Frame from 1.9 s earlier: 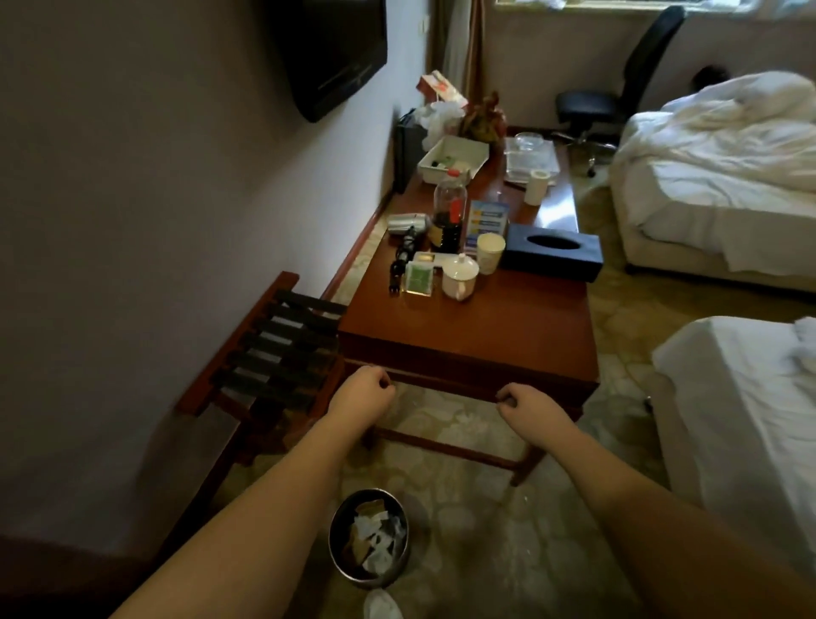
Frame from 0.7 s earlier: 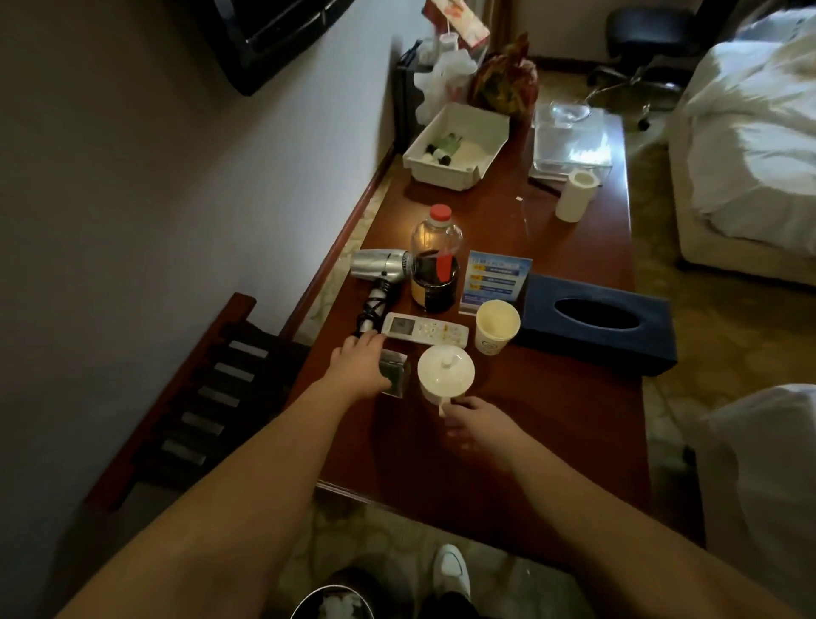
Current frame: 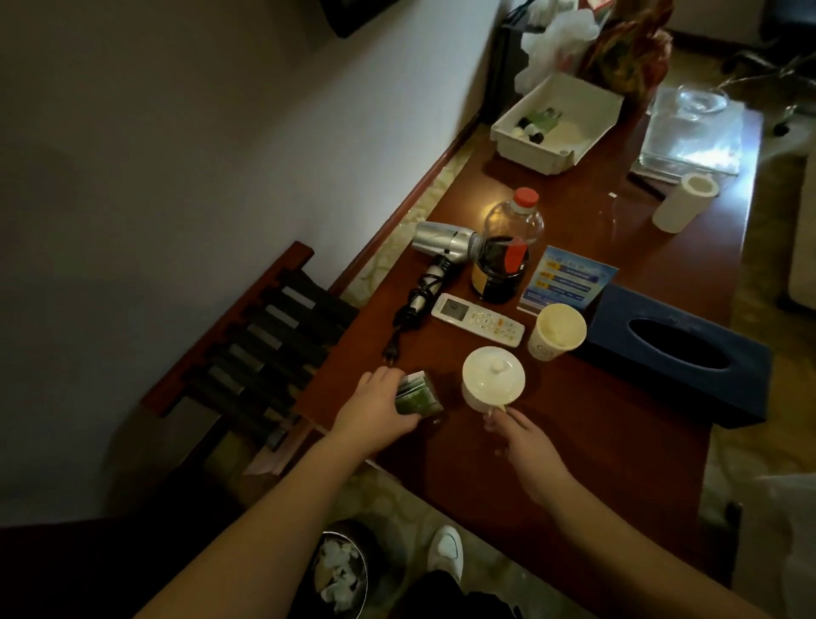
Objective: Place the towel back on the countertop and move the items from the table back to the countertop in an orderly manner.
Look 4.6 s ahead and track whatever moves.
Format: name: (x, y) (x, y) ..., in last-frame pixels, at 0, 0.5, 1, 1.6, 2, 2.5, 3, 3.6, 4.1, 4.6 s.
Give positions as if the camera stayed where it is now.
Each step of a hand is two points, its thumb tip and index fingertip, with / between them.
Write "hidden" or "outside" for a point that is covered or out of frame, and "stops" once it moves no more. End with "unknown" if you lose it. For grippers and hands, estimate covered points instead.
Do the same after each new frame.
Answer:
clear holder with green tea packets: (418, 396) (239, 529) outside hidden hidden hidden hidden hidden hidden hidden
white lidded ceramic mug: (492, 379) (347, 452) outside hidden hidden hidden hidden hidden hidden hidden
left hand: (421, 411)/(411, 371) (273, 529)/(246, 489) outside unknown
right hand: (494, 407)/(488, 404) (378, 472)/(370, 497) outside unknown

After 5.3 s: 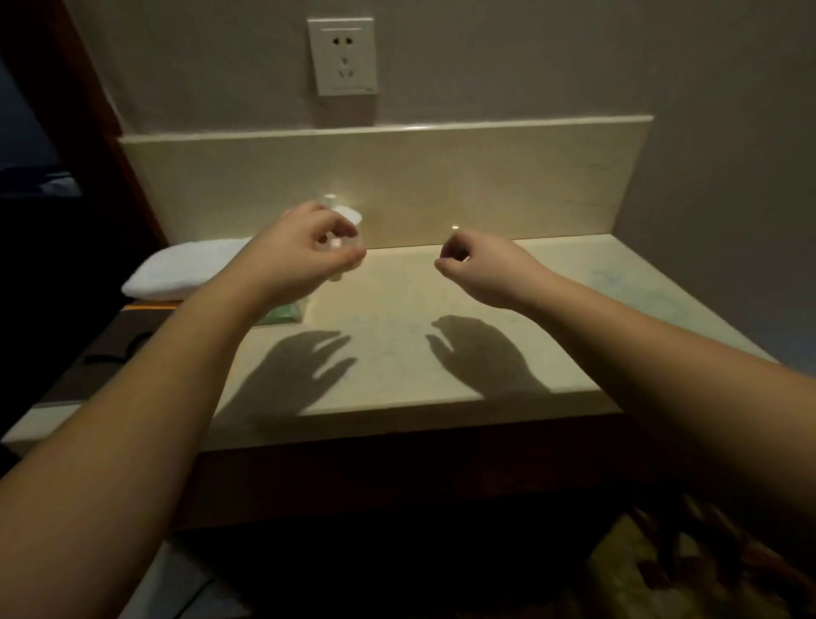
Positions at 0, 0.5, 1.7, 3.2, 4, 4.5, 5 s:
left hand: (366, 241)/(361, 230) (811, 480)/(788, 457) outside outside outside outside outside
right hand: (440, 255)/(443, 257) outside outside outside outside outside outside

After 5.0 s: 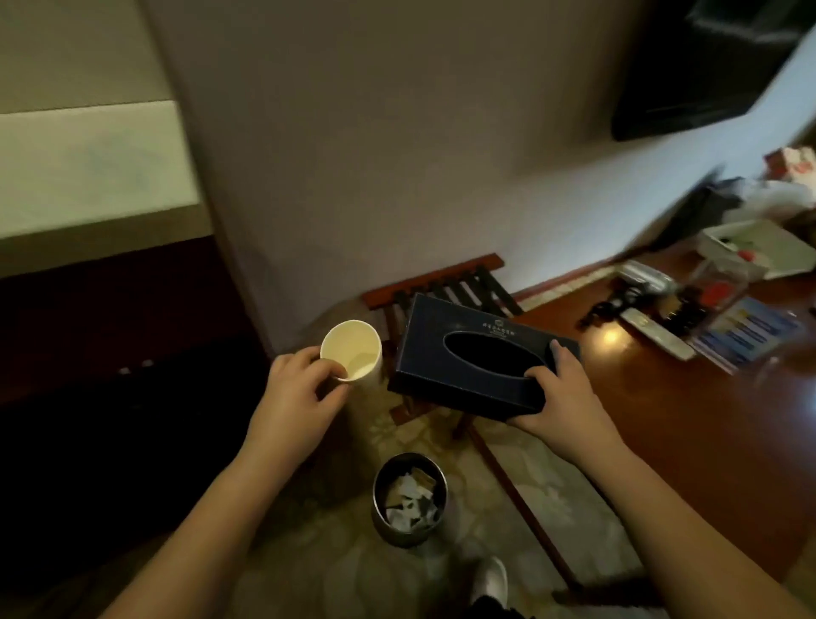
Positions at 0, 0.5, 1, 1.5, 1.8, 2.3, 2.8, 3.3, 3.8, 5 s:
paper cup: (352, 352) outside outside outside outside outside outside outside outside hidden
dark blue tissue box: (482, 359) (229, 267) outside outside outside outside outside outside outside hidden
left hand: (350, 378)/(347, 367) outside outside outside outside outside outside outside outside (251, 386)/(262, 378)
right hand: (503, 414)/(520, 376) (295, 320)/(292, 268) (24, 221)/(10, 147) outside outside outside outside outside outside (317, 453)/(330, 426)

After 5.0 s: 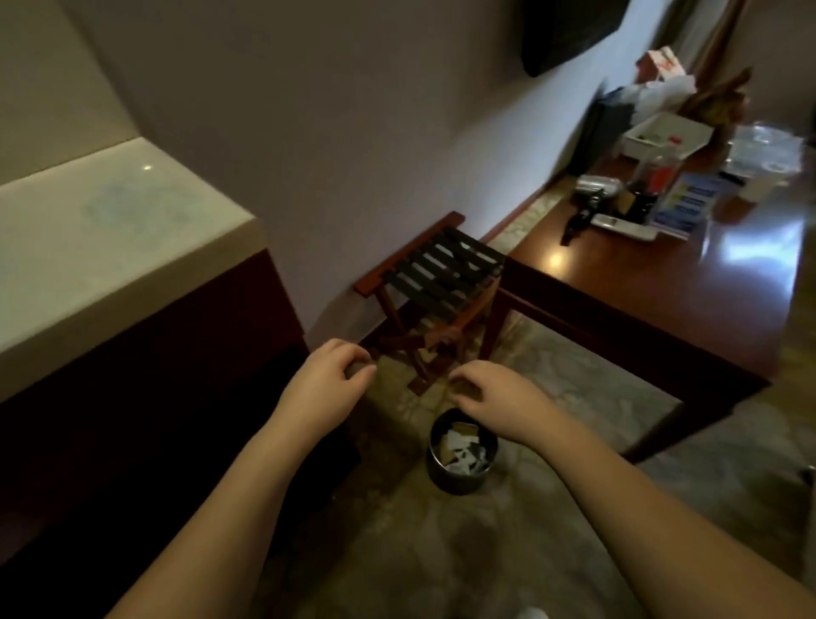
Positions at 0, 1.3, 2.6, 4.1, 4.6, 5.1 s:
white remote control: (624, 227) (624, 227) (626, 232) (450, 323) (249, 385) outside
blue sign in acrylic stand: (685, 204) (685, 204) (691, 197) (535, 234) (354, 207) (45, 129)
left hand: (378, 357)/(376, 351) (625, 233)/(617, 228) (624, 228)/(629, 220) (473, 330)/(422, 313) (290, 396)/(209, 378) outside
right hand: (449, 393)/(443, 372) (754, 275)/(750, 273) (689, 224)/(684, 222) (534, 272)/(520, 263) (377, 259)/(364, 250) (113, 182)/(80, 173)

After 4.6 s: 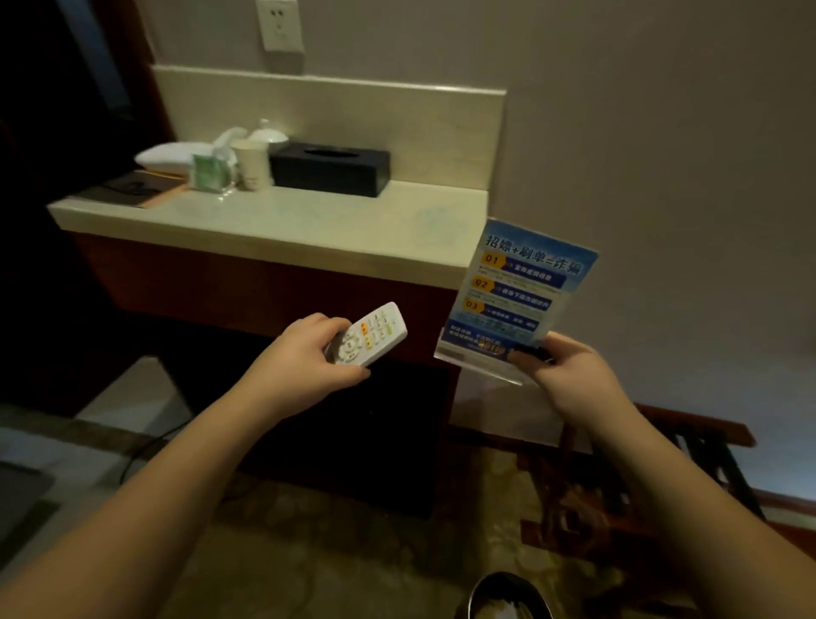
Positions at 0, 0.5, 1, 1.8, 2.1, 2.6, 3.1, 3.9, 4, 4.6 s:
white remote control: (365, 340) (300, 204) (301, 188) (315, 185) (316, 186) (315, 184) (312, 182) (300, 182) (300, 182) hidden
blue sign in acrylic stand: (515, 300) (421, 172) (413, 158) (425, 157) (420, 155) (417, 152) stops
left hand: (373, 365)/(359, 320) (304, 226)/(291, 191) (303, 205)/(300, 183) (315, 201)/(321, 188) (315, 200)/(324, 184) (314, 194)/(319, 183) (312, 192)/(316, 181) (378, 171)/(382, 170) (407, 182)/(411, 182) (641, 482)/(646, 476)
right hand: (509, 349)/(505, 335) (423, 206)/(416, 194) (415, 183)/(413, 178) (424, 179)/(427, 177) (420, 177)/(423, 179) (417, 174)/(421, 176) (419, 173)/(424, 174) (441, 185)/(453, 178) (463, 210)/(477, 201) (675, 588)/(683, 572)

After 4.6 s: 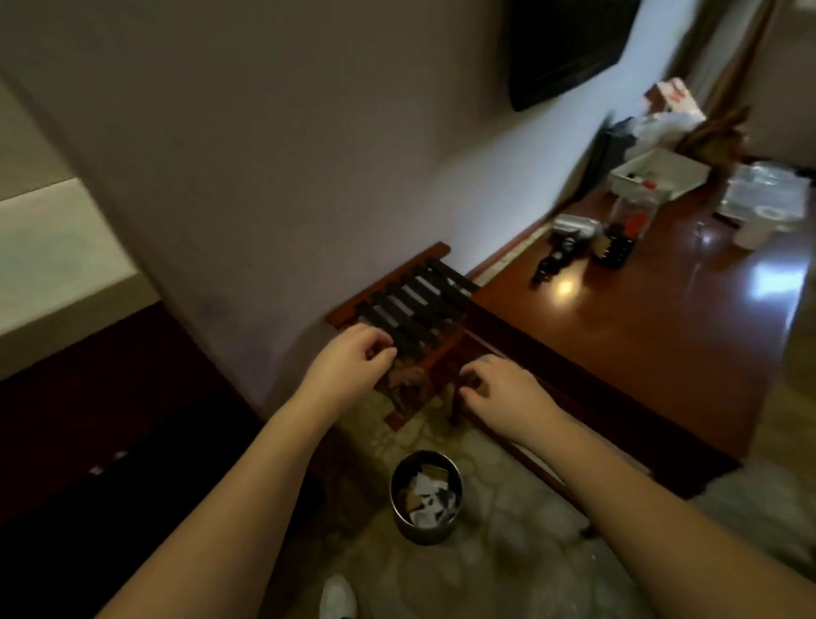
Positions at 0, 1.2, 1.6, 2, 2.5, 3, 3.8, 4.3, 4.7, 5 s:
silver hair dryer: (571, 235) (571, 235) (571, 231) (570, 235) (565, 250) (542, 264) (411, 298) (186, 328) outside outside
red-capped bottle of dark sauce: (627, 226) (627, 226) (621, 222) (619, 223) (620, 239) (621, 281) (514, 306) (324, 315) (132, 285) outside
left hand: (396, 342)/(398, 335) (560, 240)/(555, 242) (573, 239)/(556, 238) (575, 247)/(558, 248) (572, 259)/(562, 265) (561, 281)/(553, 282) (450, 327)/(438, 324) (231, 366)/(237, 361) outside outside
right hand: (458, 385)/(455, 369) (639, 239)/(638, 247) (635, 196)/(633, 210) (630, 196)/(617, 214) (632, 213)/(619, 233) (637, 258)/(623, 279) (532, 274)/(535, 298) (322, 263)/(329, 295) (109, 202)/(109, 227) outside

